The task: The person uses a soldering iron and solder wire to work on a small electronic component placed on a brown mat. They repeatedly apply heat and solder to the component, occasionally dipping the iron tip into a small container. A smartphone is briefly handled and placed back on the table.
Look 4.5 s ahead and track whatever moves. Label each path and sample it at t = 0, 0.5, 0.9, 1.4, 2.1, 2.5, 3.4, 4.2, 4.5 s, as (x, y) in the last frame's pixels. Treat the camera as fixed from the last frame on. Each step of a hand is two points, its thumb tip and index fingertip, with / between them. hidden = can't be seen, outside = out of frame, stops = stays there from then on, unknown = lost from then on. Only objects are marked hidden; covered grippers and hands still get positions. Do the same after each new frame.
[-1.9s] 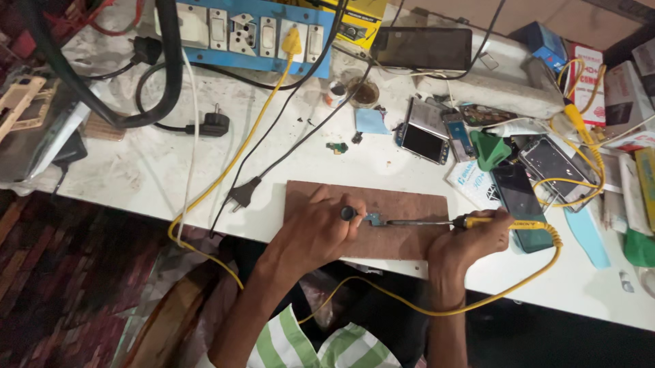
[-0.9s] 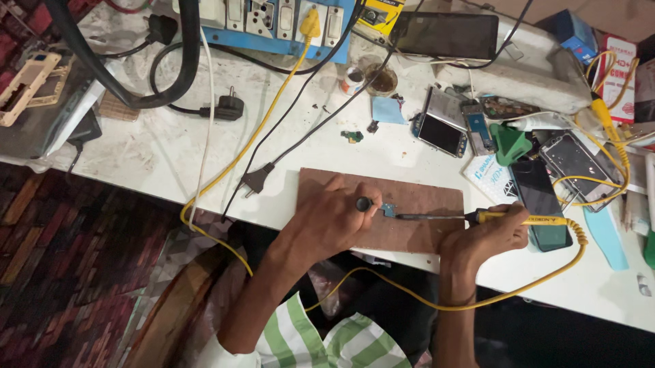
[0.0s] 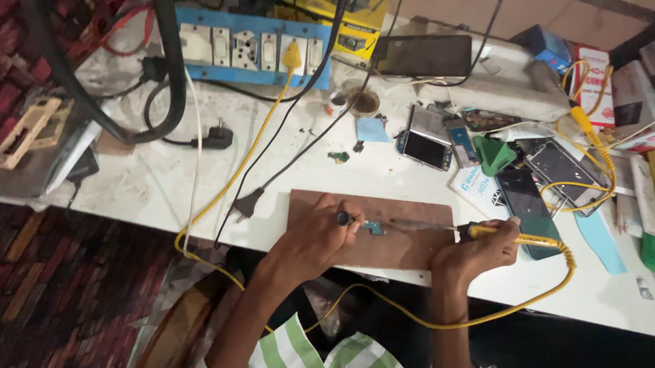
yellow soldering iron: (477, 232) (468, 226) (470, 225) (466, 226) (466, 227) (465, 224) (449, 234) stops
black precision screwdriver: (349, 220) (346, 216) (347, 218) (347, 217) (344, 213) (345, 212) (344, 211) (358, 238) (354, 228)
left hand: (357, 229)/(354, 225) (354, 225)/(347, 221) (355, 225)/(350, 222) (356, 225)/(348, 219) (354, 220)/(348, 216) (355, 220)/(349, 217) (353, 219)/(346, 214) (355, 241)/(357, 228) (361, 236)/(362, 223)
right hand: (513, 222)/(488, 234) (500, 215)/(478, 228) (500, 214)/(479, 226) (496, 213)/(476, 225) (504, 218)/(473, 229) (502, 207)/(471, 219) (455, 216)/(439, 229) (454, 214)/(444, 229) (449, 214)/(440, 232)

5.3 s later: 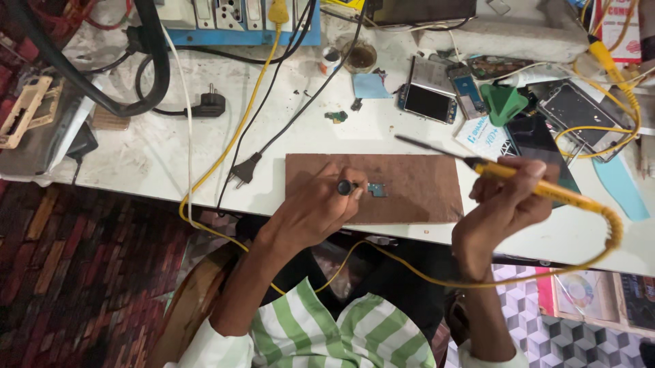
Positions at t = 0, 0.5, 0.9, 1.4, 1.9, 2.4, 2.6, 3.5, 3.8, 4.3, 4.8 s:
yellow soldering iron: (496, 171) (442, 83) (416, 78) (415, 83) (415, 90) (418, 88) (417, 89) (411, 85) (406, 87) (395, 88) (445, 85)
black precision screwdriver: (350, 187) (347, 190) (356, 200) (330, 175) (348, 156) (351, 153) (344, 170) (332, 208) (337, 186) (336, 171) (339, 153)
small blue circuit board: (377, 189) (377, 189) (368, 165) (366, 165) (366, 165) (366, 165) (370, 178) (369, 181) (369, 181) (372, 180) (372, 186)
left hand: (360, 195)/(353, 187) (354, 199)/(354, 190) (361, 204)/(357, 192) (338, 180)/(340, 191) (362, 157)/(353, 173) (366, 157)/(358, 170) (357, 173)/(354, 187) (324, 229)/(364, 213) (339, 189)/(358, 188) (348, 172)/(357, 165) (347, 153)/(356, 160)
right hand: (538, 168)/(501, 175) (448, 90)/(438, 79) (414, 84)/(409, 68) (414, 84)/(409, 72) (411, 91)/(405, 80) (412, 88)/(405, 77) (414, 88)/(408, 75) (410, 87)/(405, 73) (401, 90)/(396, 75) (394, 95)/(388, 77) (464, 88)/(445, 76)

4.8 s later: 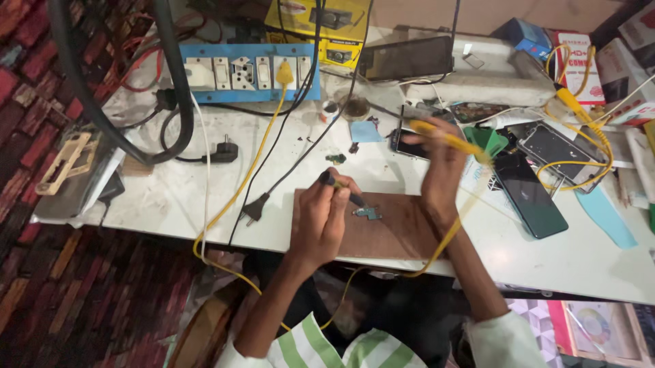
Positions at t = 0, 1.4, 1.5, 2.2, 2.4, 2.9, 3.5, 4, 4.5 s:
yellow soldering iron: (425, 129) (466, 205) (466, 206) (465, 208) (465, 206) (465, 206) (451, 192) (446, 194) (453, 209)
black precision screwdriver: (338, 186) (357, 184) stops
left hand: (344, 185)/(352, 192) (361, 186)/(358, 189) (360, 188)/(360, 189) (360, 187)/(359, 190) (362, 188)/(359, 192) (359, 187)/(359, 190) (360, 189)/(360, 189) (357, 191)/(359, 196) (354, 190)/(358, 188)
right hand: (440, 130)/(425, 121) (495, 188)/(474, 203) (495, 188)/(474, 204) (494, 189)/(478, 204) (492, 189)/(477, 205) (494, 188)/(477, 206) (466, 163)/(445, 188) (450, 182)/(438, 193) (463, 198)/(459, 211)

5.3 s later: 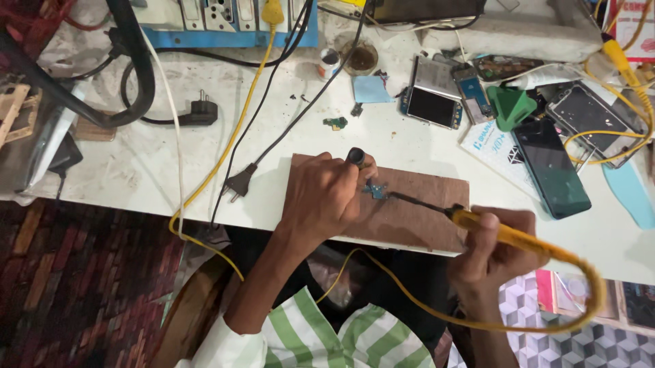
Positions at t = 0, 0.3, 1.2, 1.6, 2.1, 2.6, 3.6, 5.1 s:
yellow soldering iron: (477, 223) (513, 190) (423, 87) (412, 93) (421, 86) (406, 88) (403, 88) (490, 214)
left hand: (355, 174)/(363, 174) (362, 179)/(364, 179) (362, 178)/(360, 180) (367, 175)/(356, 184) (362, 178)/(360, 180) (369, 177)/(358, 184) stops
right hand: (494, 217)/(484, 219) (532, 191)/(527, 181) (416, 90)/(418, 76) (408, 92)/(415, 85) (418, 89)/(420, 84) (407, 95)/(405, 86) (400, 97)/(399, 86) (535, 201)/(512, 210)

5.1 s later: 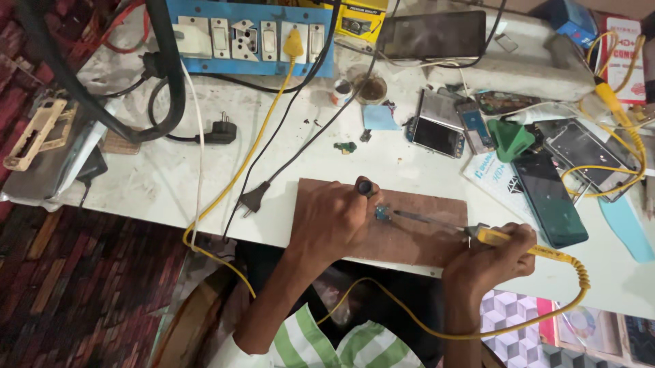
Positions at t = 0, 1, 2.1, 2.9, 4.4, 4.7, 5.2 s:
yellow soldering iron: (487, 236) (470, 235) (484, 228) (474, 226) (468, 218) (472, 220) (471, 213)
black precision screwdriver: (366, 190) (362, 200) (354, 196) (355, 197) (355, 199) (358, 199) (359, 195)
left hand: (374, 198)/(371, 196) (372, 209)/(369, 205) (364, 204)/(358, 205) (367, 205)/(355, 208) (363, 207)/(359, 207) (367, 208)/(361, 206) (371, 203)/(364, 204)
right hand: (530, 224)/(508, 233) (510, 231)/(480, 235) (520, 231)/(495, 232) (510, 227)/(487, 231) (500, 217)/(480, 223) stops

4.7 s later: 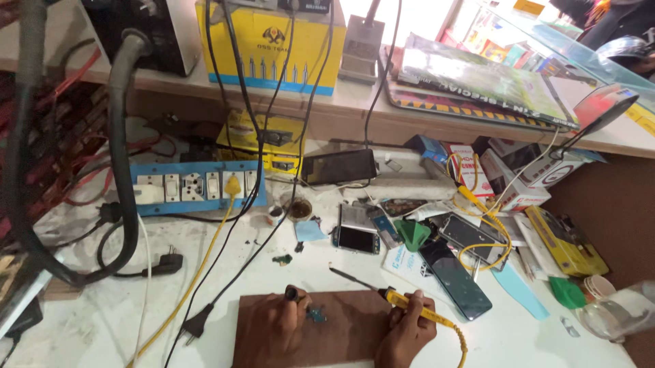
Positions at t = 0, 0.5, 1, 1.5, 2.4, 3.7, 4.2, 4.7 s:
yellow soldering iron: (397, 298) (394, 292) (398, 291) (392, 316) (405, 299) (403, 294) (395, 297) (393, 295)
black precision screwdriver: (296, 296) (294, 291) (292, 288) (287, 314) (288, 293) (288, 293) (288, 289) (290, 288)
small blue circuit board: (316, 315) (316, 308) (318, 305) (311, 331) (311, 313) (311, 309) stops
left hand: (305, 304)/(300, 303) (305, 297)/(300, 299) (304, 293)/(298, 300) (301, 291)/(295, 295) (300, 298)/(291, 303) (297, 297)/(289, 306) stops
right hand: (421, 291)/(406, 299) (417, 289)/(403, 297) (421, 289)/(406, 299) (415, 308)/(402, 316) (429, 292)/(415, 301) (432, 287)/(420, 294) (421, 283)/(412, 293) (417, 281)/(407, 292)

